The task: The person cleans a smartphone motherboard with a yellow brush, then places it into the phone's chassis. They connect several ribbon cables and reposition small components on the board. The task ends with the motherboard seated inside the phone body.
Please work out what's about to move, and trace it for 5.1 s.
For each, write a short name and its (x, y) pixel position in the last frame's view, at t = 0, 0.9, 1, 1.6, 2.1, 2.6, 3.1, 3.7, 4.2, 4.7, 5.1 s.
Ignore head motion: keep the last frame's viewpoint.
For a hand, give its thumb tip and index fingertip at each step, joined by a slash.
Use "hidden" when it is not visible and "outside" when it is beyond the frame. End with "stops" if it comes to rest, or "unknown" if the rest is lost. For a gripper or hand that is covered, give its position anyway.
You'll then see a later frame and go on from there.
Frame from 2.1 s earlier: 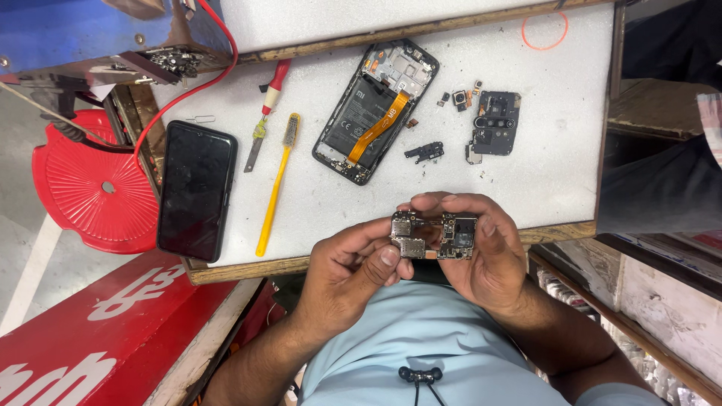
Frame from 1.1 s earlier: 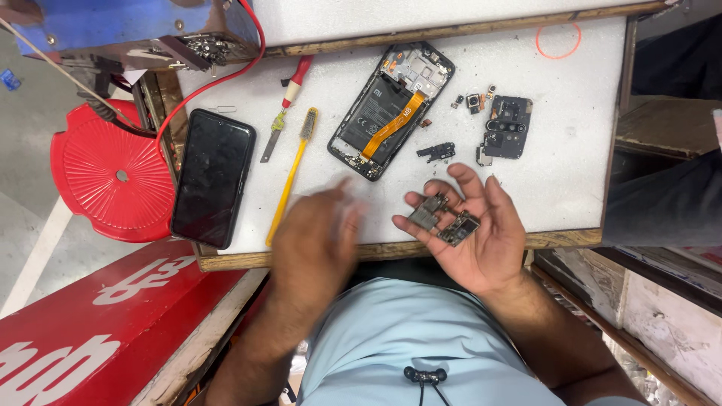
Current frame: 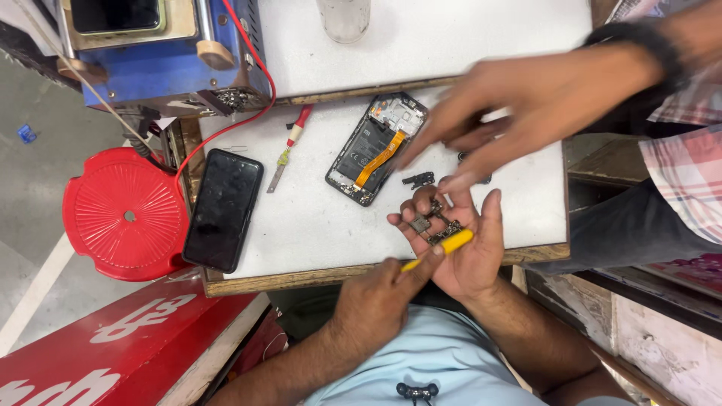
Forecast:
smartphone motherboard: (438, 223) (442, 224) (448, 229) (440, 221) (454, 225) (459, 226) (441, 228) (446, 231) (466, 225) (447, 233) (454, 227)
yellow brush: (415, 262) (426, 264) (416, 248) (422, 253) (422, 255) (420, 264) (427, 250) (426, 254) (423, 261) (427, 245) (424, 256)
right hand: (500, 189)/(437, 190) (511, 189)/(447, 187) (515, 190)/(451, 185) (512, 183)/(451, 182) (523, 187)/(458, 185) (520, 190)/(456, 188) (514, 191)/(448, 193) (517, 191)/(450, 192) (529, 190)/(464, 190) (523, 192)/(456, 194) (523, 192)/(458, 192)

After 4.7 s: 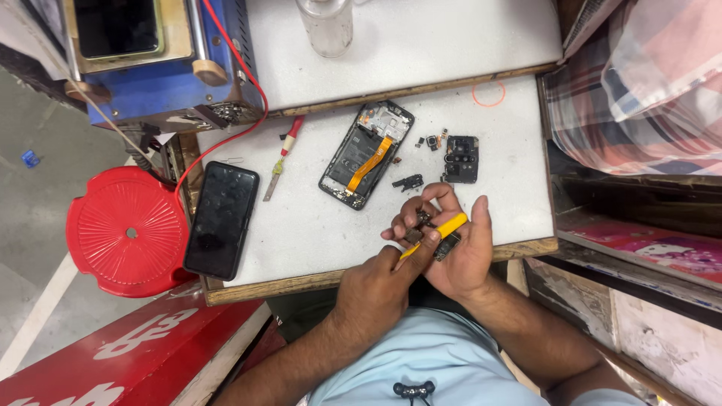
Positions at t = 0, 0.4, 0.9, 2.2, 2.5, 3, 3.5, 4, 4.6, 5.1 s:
smartphone motherboard: (432, 235) (438, 229) (431, 235) (438, 234) (442, 229) (438, 228) (452, 228) (395, 254) (393, 235) (399, 231)
yellow brush: (415, 248) (413, 259) (408, 259) (406, 266) (410, 263) (411, 263) (287, 225) (273, 219) stops
left hand: (402, 286)/(430, 243) (404, 289)/(433, 246) (401, 286)/(427, 249) (395, 293)/(424, 253) (398, 293)/(427, 252) (398, 296)/(429, 252) (296, 238)/(296, 207) (382, 263)/(382, 249) (372, 245)/(360, 206) (371, 220)/(350, 165)
right hand: (498, 193)/(437, 198) (499, 193)/(439, 196) (487, 197)/(429, 202) (495, 199)/(438, 201) (500, 197)/(442, 197) (500, 190)/(442, 192) (505, 195)/(463, 193) (435, 222)/(395, 215) (434, 238)/(433, 224) (406, 255)/(409, 221)

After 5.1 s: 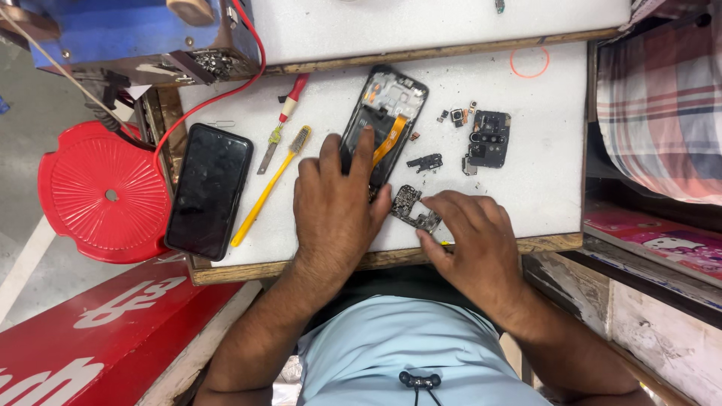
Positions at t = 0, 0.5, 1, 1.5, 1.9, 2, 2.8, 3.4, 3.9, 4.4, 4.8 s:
smartphone motherboard: (416, 210) (425, 211) (426, 216) (443, 195) (460, 184) (458, 183) (434, 197) (435, 204) stops
open phone chassis with orange ribbon cable: (379, 133) (370, 169) stops
tiny front camera module: (414, 135) (414, 135) (414, 135) (414, 135) (412, 158) (411, 164) (406, 207) (425, 206) hidden hidden hidden
left hand: (384, 195)/(365, 130) (389, 235)/(373, 187) (410, 240)/(403, 196) (407, 199)/(403, 154) (409, 145)/(416, 137) (411, 149)/(418, 139) (400, 215)/(400, 203) (418, 212)/(419, 200) (410, 218)/(404, 173) (411, 217)/(410, 179) (416, 223)/(408, 175)
right hand: (420, 235)/(428, 199) (437, 235)/(441, 203) (435, 238)/(454, 212) (463, 207)/(465, 178) (483, 193)/(484, 170) (481, 192)/(485, 165) (453, 203)/(446, 180) (445, 210)/(442, 186) (437, 216)/(443, 192) (432, 221)/(438, 191) (436, 218)/(439, 188)

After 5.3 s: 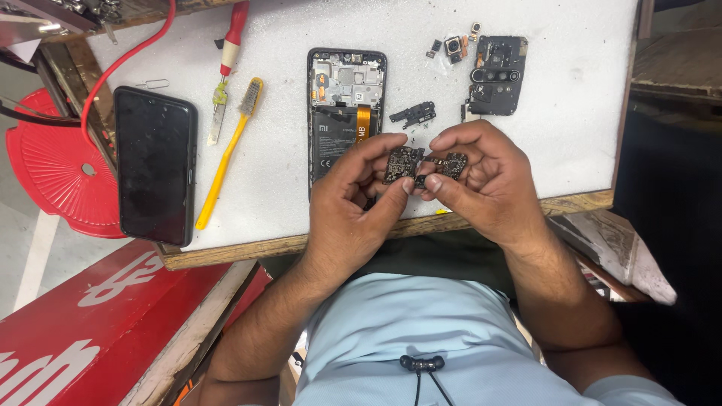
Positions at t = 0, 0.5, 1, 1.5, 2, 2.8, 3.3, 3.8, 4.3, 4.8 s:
smartphone motherboard: (425, 168) (425, 170) (419, 170) (422, 172) (451, 155) (476, 141) (448, 152) (439, 153) (440, 168) (438, 169)
square rear camera module: (452, 46) (452, 46) (452, 46) (452, 46) (452, 46) (445, 88) (439, 169) stops
left hand: (407, 184)/(401, 139) (407, 185)/(401, 140) (404, 180)/(398, 133) (405, 192)/(401, 144) (405, 158)/(407, 142) (443, 111)/(445, 70) (425, 183)/(426, 154) (422, 177)/(419, 164) (435, 175)/(420, 141) (425, 177)/(419, 143)
right hand: (432, 178)/(437, 144) (432, 177)/(442, 144) (445, 172)/(442, 135) (434, 177)/(444, 135) (460, 167)/(472, 133) (495, 147)/(497, 108) (460, 166)/(472, 136) (448, 171)/(454, 136) (448, 181)/(449, 156) (445, 180)/(447, 155)

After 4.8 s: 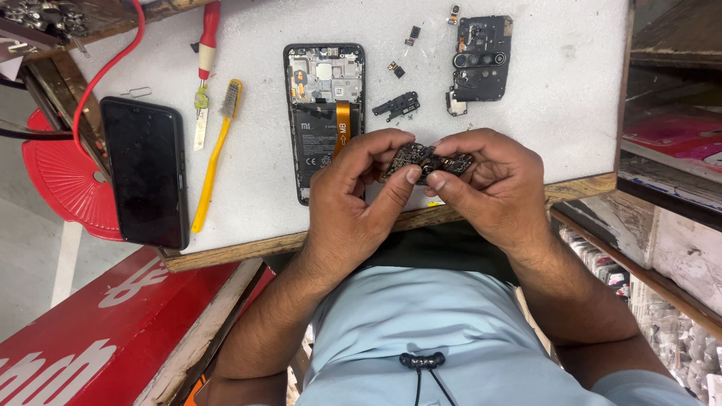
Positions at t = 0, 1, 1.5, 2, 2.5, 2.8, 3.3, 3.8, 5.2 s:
smartphone motherboard: (429, 165) (426, 161) (426, 160) (427, 158) (429, 184) (439, 226) (428, 212) (427, 209) (425, 187)
square rear camera module: (430, 168) (424, 169) (423, 171) (426, 172) (414, 193) (406, 206) (392, 230) (392, 226) (429, 203)
left hand: (414, 174)/(406, 139) (414, 176)/(404, 130) (408, 173)/(402, 128) (415, 179)/(413, 164) (376, 211)/(380, 196) (393, 255)/(390, 247) (377, 242)/(377, 231) (377, 235)/(379, 221) (414, 203)/(406, 168)
right hand: (437, 175)/(439, 149) (434, 174)/(436, 140) (437, 169)/(440, 138) (438, 173)/(439, 142) (462, 190)/(462, 150) (469, 242)/(478, 236) (461, 208)/(468, 182) (467, 207)/(464, 181) (447, 192)/(453, 163)

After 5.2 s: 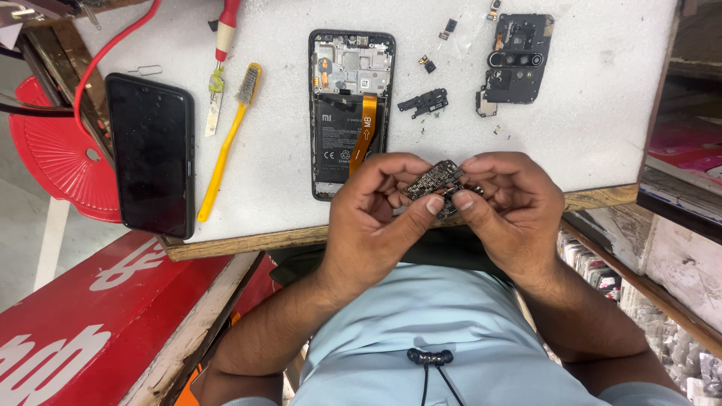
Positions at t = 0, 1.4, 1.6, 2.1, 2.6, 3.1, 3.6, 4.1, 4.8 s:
smartphone motherboard: (443, 186) (443, 182) (444, 186) (445, 185) (441, 190) (437, 185) (428, 180) (442, 194) (447, 172)
square rear camera module: (447, 203) (437, 199) (436, 200) (442, 198) (443, 196) (444, 192) (437, 186) (419, 186) (283, 176)
left hand: (433, 202)/(427, 166) (428, 202)/(427, 153) (427, 199)/(428, 161) (421, 191)/(426, 158) (425, 192)/(432, 160) (423, 190)/(425, 157) (423, 190)/(412, 153) (418, 194)/(421, 160) (280, 178)/(276, 159)
right hand: (464, 192)/(473, 163) (455, 192)/(477, 159) (453, 194)/(474, 160) (452, 194)/(469, 147) (455, 195)/(462, 139) (454, 187)/(463, 144) (456, 185)/(469, 145) (480, 201)/(472, 142) (488, 157)/(483, 127)

